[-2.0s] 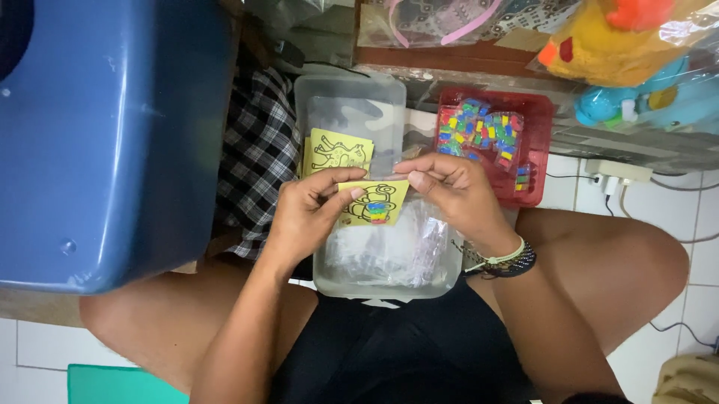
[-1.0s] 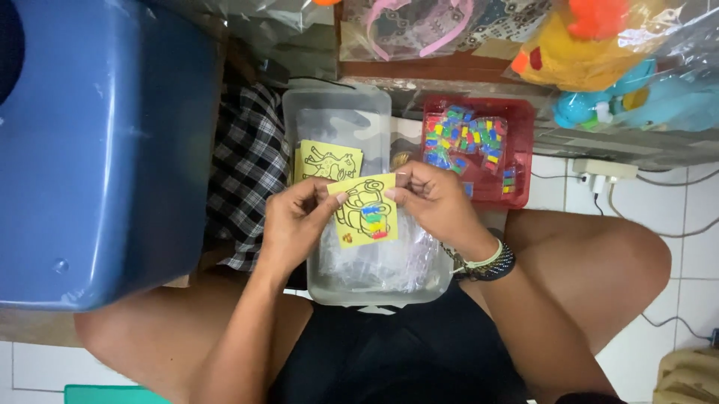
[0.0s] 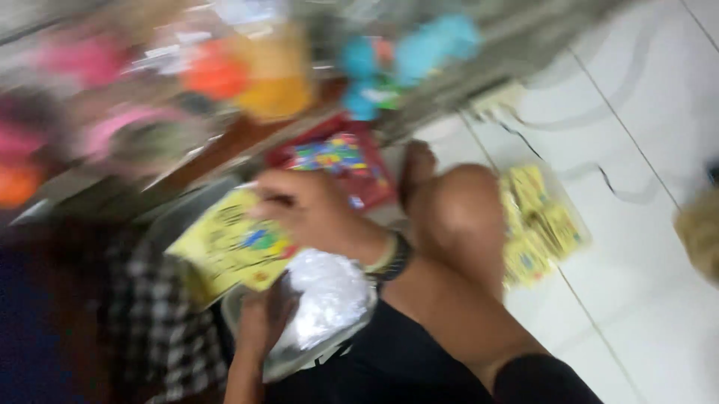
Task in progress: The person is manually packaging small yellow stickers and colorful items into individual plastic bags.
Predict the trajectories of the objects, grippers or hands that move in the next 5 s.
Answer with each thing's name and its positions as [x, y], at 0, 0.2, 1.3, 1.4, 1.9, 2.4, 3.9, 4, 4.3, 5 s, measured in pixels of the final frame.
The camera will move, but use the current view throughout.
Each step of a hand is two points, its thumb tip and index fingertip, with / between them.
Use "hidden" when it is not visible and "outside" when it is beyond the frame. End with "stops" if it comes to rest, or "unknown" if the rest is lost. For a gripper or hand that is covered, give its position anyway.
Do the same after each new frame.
bagged yellow cartoon card with color strip: [234, 244] [278, 201] [485, 259] [490, 256] [509, 271] [555, 307] hidden hidden hidden hidden
small clear plastic bag: hidden hidden hidden hidden hidden hidden [280, 267] [279, 268] [266, 264] [263, 269]
left hand: [296, 301]/[285, 274] [291, 301]/[280, 271] [257, 308]/[255, 304] [257, 305]/[258, 305] [266, 310]/[254, 282] [264, 328]/[261, 319] [277, 281]/[282, 268] [276, 280]/[283, 269] [266, 273]/[269, 268] [260, 276]/[257, 272]
right hand: [258, 213]/[272, 210] [297, 172]/[295, 151] [483, 276]/[488, 257] [485, 275]/[490, 256] [555, 210]/[560, 193] [279, 338]/[236, 287] [274, 262]/[264, 253] [274, 261]/[261, 254] [259, 234]/[248, 219] [268, 264]/[261, 256]

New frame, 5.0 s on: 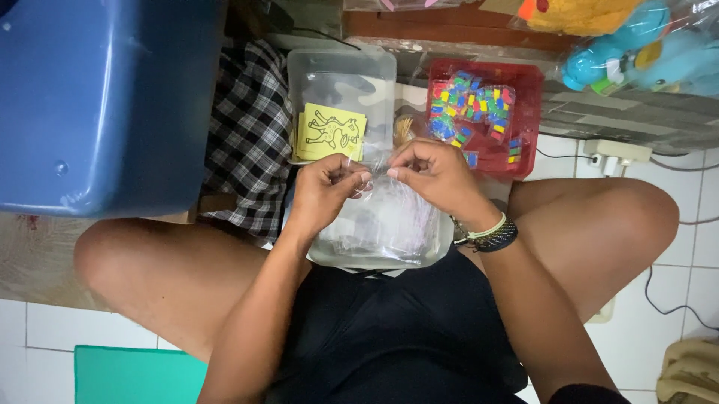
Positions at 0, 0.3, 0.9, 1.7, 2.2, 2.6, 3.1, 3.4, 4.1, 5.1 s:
small clear plastic bag: [379, 175] [380, 174] [381, 170] [382, 171] [396, 171] [382, 173] [388, 159] [389, 158] [381, 172] [383, 159]
left hand: [367, 179]/[365, 173] [367, 179]/[366, 172] [367, 179]/[369, 173] [367, 181]/[364, 171] [369, 189]/[372, 173] [357, 171]/[367, 167] [358, 170]/[358, 169] [365, 184]/[377, 179] [375, 189]/[375, 191] [361, 169]/[371, 168]
right hand: [392, 175]/[392, 164] [390, 178]/[390, 163] [392, 166]/[391, 143] [390, 174]/[391, 165] [410, 147]/[408, 146] [421, 137]/[399, 153] [405, 153]/[399, 155] [403, 149]/[401, 152] [391, 166]/[389, 169] [414, 140]/[410, 133]

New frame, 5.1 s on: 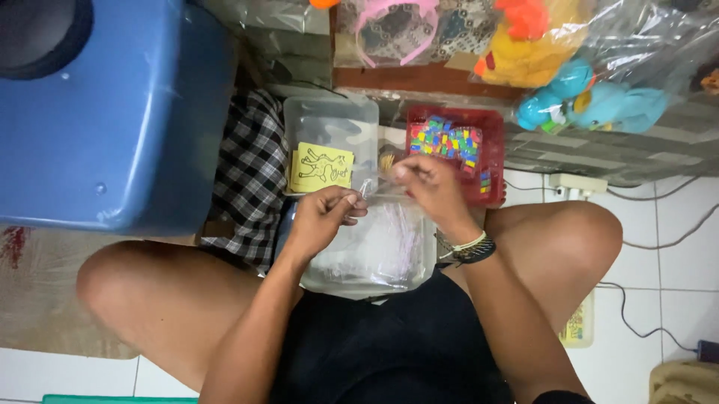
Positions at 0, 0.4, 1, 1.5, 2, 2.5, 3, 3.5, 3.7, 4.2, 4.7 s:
small clear plastic bag: [371, 189] [332, 170] [316, 170] [327, 186] [329, 187] [333, 181] [355, 192] [350, 188] [351, 189] [359, 193] [361, 194]
multicolored strip packet: hidden hidden hidden hidden hidden [438, 146] [430, 147] [443, 140] [425, 149] [398, 169] [390, 174]
multicolored strip packet: hidden hidden hidden hidden hidden [412, 159] [409, 168] [419, 176] [419, 176] hidden hidden
left hand: [352, 198]/[361, 196] [322, 179]/[332, 177] [309, 176]/[317, 175] [322, 182]/[330, 177] [323, 183]/[331, 179] [331, 188]/[336, 181] [346, 195]/[352, 190] [340, 193]/[346, 186] [342, 193]/[349, 188] [345, 195]/[350, 191] [346, 198]/[352, 196]
right hand: [398, 171]/[394, 166] [384, 82]/[431, 18] [406, 82]/[412, 27] [422, 181]/[440, 165] [428, 184]/[433, 166] [431, 149]/[424, 144] [424, 151]/[418, 143] [430, 145]/[431, 141] [408, 153]/[407, 146] [385, 173]/[381, 167] [383, 177]/[375, 176]

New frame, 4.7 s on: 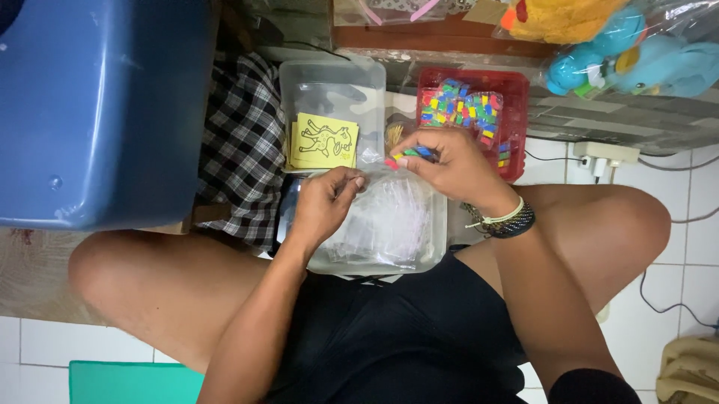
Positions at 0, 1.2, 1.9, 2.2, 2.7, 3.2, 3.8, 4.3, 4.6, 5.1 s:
small clear plastic bag: [374, 177] [374, 179] [366, 181] [360, 173] [373, 174] [367, 177] [314, 151] [291, 148] [281, 139] [310, 155]
yellow deer picture card: [326, 140] [326, 140] [326, 140] [326, 140] [326, 140] [326, 140] [326, 140] [326, 140] [315, 141] [388, 154]
multicolored strip packet: [407, 157] [408, 169] [390, 178] [422, 138] [419, 150] [404, 158] [442, 134] [426, 157] [426, 157] hidden
left hand: [358, 183]/[364, 179] [357, 178]/[363, 165] [355, 174]/[355, 157] [358, 176]/[355, 163] [359, 177]/[359, 165] [358, 175]/[357, 160] [296, 149]/[300, 139] [270, 145]/[274, 135] [263, 140]/[267, 128] [298, 152]/[301, 143]
right hand: [399, 160]/[391, 159] [396, 174]/[392, 178] [381, 183]/[378, 183] [413, 139]/[408, 134] [400, 156]/[394, 152] [393, 158]/[386, 155] [440, 141]/[438, 135] [344, 154]/[342, 131] [336, 148]/[338, 124] [423, 148]/[409, 140]

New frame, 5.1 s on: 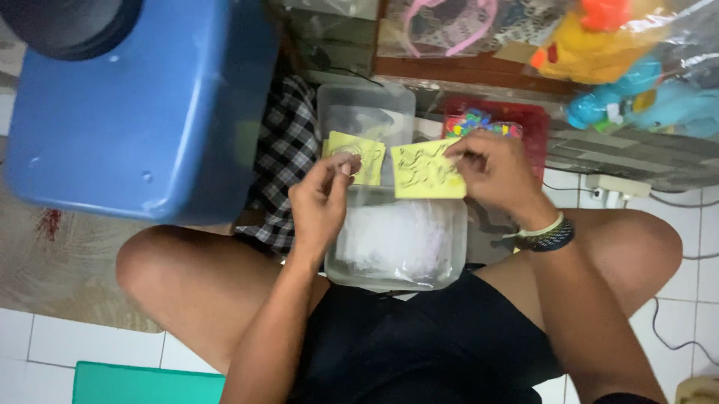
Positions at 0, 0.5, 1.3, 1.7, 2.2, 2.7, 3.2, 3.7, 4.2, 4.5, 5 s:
small clear plastic bag: [357, 168] [407, 206] [401, 205] [387, 199] [399, 208] [397, 214] [404, 209] [398, 208] [391, 206] [402, 197] [380, 183]
yellow deer picture card: [429, 169] [415, 206] [420, 202] [464, 143] [447, 151] [438, 172] [404, 206] [392, 215] [385, 211] [392, 203] [374, 193]
left hand: [347, 165]/[349, 157] [420, 215]/[410, 165] [397, 200]/[399, 181] [388, 193]/[388, 182] [401, 205]/[404, 192] [400, 206]/[402, 197] [396, 208]/[399, 195] [393, 200]/[397, 184] [389, 189]/[388, 172] [393, 202]/[389, 186] [383, 188]/[378, 184]
right hand: [461, 165]/[448, 158] [426, 187]/[433, 197] [434, 182]/[433, 187] [502, 132]/[511, 108] [487, 136]/[488, 122] [470, 151]/[463, 139] [427, 185]/[423, 175] [419, 186]/[412, 176] [407, 196]/[406, 187] [422, 178]/[420, 179] [487, 140]/[488, 135]

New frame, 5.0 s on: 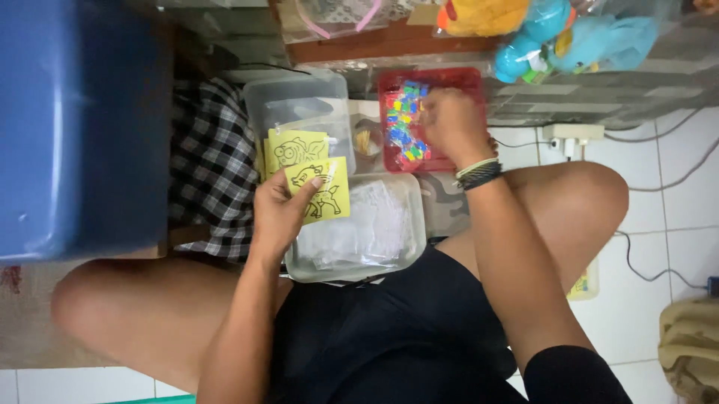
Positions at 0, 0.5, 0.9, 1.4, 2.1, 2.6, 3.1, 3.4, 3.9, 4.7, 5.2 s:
small clear plastic bag: [316, 180] [313, 179] [311, 180] [321, 184] [338, 193] [344, 198] [347, 203] [341, 199] [335, 194] [369, 189] [363, 175]
yellow deer picture card: [318, 190] [314, 189] [312, 191] [322, 194] [335, 198] [344, 203] [347, 209] [341, 205] [334, 197] [372, 197] [367, 186]
multicolored strip packet: hidden hidden hidden [402, 125] [357, 173] [352, 182] [348, 193] [342, 191] [334, 187] [375, 216] [369, 201]
left hand: [319, 183]/[314, 181] [315, 184]/[310, 181] [315, 185]/[312, 184] [321, 188]/[319, 186] [334, 197]/[333, 188] [341, 200]/[340, 187] [346, 207]/[345, 197] [339, 200]/[339, 187] [336, 195]/[334, 181] [335, 188]/[315, 152] [332, 188]/[300, 139]
right hand: [425, 116]/[426, 110] [402, 154]/[412, 135] [418, 155]/[420, 152] [414, 125]/[412, 122] [366, 168]/[363, 168] [359, 175]/[354, 175] [362, 186]/[363, 184] [352, 167]/[350, 150] [351, 185]/[355, 125] [371, 153]/[373, 164] [369, 141]/[371, 162]

